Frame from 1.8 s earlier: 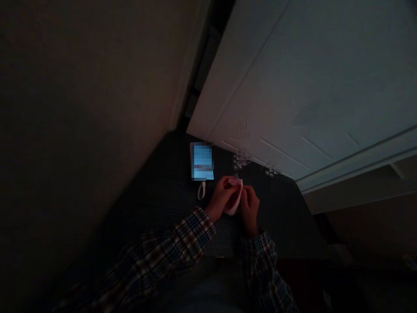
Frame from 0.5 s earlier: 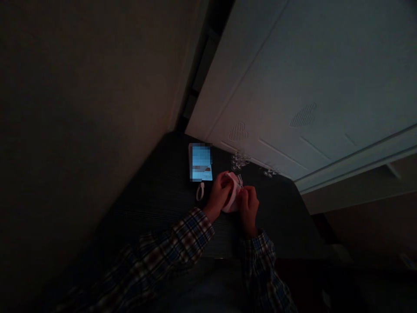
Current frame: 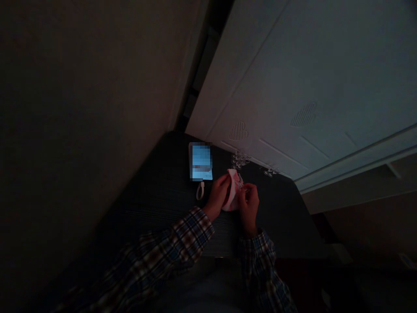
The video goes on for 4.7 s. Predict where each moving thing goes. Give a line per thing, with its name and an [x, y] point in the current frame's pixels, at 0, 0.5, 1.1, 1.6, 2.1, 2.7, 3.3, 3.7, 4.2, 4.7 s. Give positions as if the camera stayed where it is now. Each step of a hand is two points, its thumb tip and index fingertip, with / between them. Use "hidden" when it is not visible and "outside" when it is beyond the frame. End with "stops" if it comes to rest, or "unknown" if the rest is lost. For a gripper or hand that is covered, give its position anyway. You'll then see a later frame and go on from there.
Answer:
pink and white cloth: [233, 192] [234, 193] [234, 194] [235, 195] [235, 199] stops
small silver jewelry piece: [240, 180] [242, 182] [242, 182] [243, 185] [243, 186] [243, 187] [240, 186] [238, 187] [240, 188] [241, 189]
left hand: [233, 178]/[236, 177] [234, 179]/[237, 175] [237, 179]/[237, 176] [241, 185]/[240, 179] [243, 190]/[240, 184] [243, 187]/[242, 182] [237, 180]/[238, 178] [238, 180]/[239, 181] [240, 182]/[236, 176] [243, 183]/[242, 182]
right hand: [243, 190]/[243, 188] [248, 190]/[247, 186] [249, 189]/[248, 185] [250, 189]/[249, 184] [252, 190]/[248, 185] [248, 190]/[246, 187] [240, 192]/[245, 184] [237, 193]/[241, 192] [244, 191]/[236, 197] [245, 190]/[243, 184]

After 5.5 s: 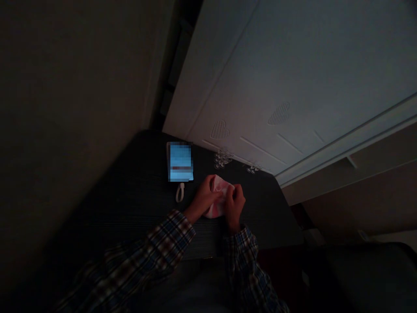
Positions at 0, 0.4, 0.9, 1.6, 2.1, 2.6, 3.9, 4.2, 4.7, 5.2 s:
left hand: [222, 192]/[218, 177] [222, 188]/[222, 179] [224, 191]/[227, 184] [222, 186]/[224, 181] [225, 189]/[225, 185] [226, 187]/[224, 182] [225, 185]/[226, 182] [223, 181]/[223, 185] [225, 182]/[222, 186] [225, 186]/[222, 177]
right hand: [232, 187]/[229, 193] [245, 189]/[240, 192] [241, 188]/[236, 189] [228, 188]/[225, 185] [238, 187]/[233, 185] stops

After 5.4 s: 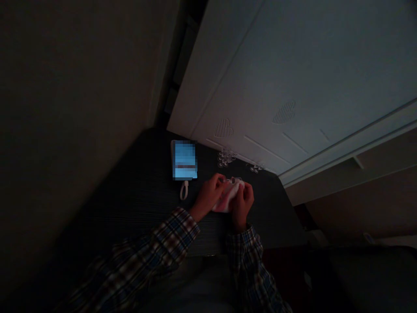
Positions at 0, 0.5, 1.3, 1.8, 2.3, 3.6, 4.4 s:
left hand: [228, 182]/[227, 182] [228, 184]/[226, 172] [228, 183]/[229, 173] [227, 180]/[226, 176] [227, 181]/[226, 171] [223, 182]/[225, 180] [227, 183]/[227, 182]

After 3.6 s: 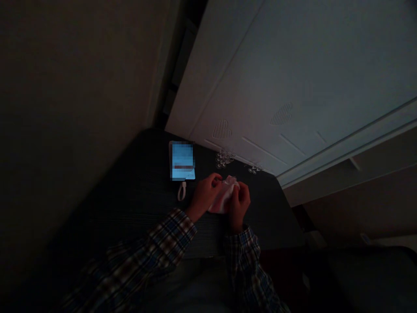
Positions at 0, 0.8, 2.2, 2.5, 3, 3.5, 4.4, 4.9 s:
left hand: [221, 184]/[223, 181] [225, 184]/[225, 184] [227, 183]/[226, 178] [225, 184]/[227, 176] [226, 182]/[228, 175] [231, 186]/[233, 184] [231, 186]/[232, 184] [233, 186]/[230, 182]

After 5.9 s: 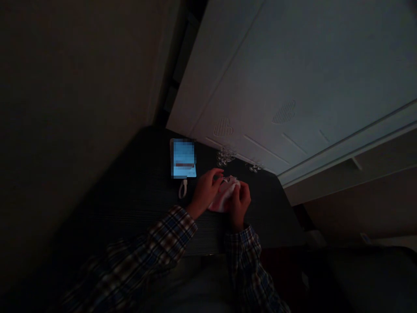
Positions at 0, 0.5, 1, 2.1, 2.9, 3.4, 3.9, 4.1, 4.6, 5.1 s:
left hand: [222, 178]/[225, 172] [218, 173]/[222, 176] [223, 177]/[226, 178] [219, 173]/[219, 169] [226, 178]/[225, 174] [228, 179]/[227, 176] [227, 180]/[231, 178] [229, 182]/[231, 181] [231, 184]/[232, 182] [227, 179]/[228, 179]
right hand: [239, 186]/[235, 184] [242, 187]/[239, 184] [237, 187]/[235, 185] [237, 187]/[238, 182] [230, 188]/[233, 180] [231, 189]/[232, 184] [234, 188]/[231, 183] [234, 188]/[235, 183] [234, 188]/[239, 181] [230, 188]/[235, 180]

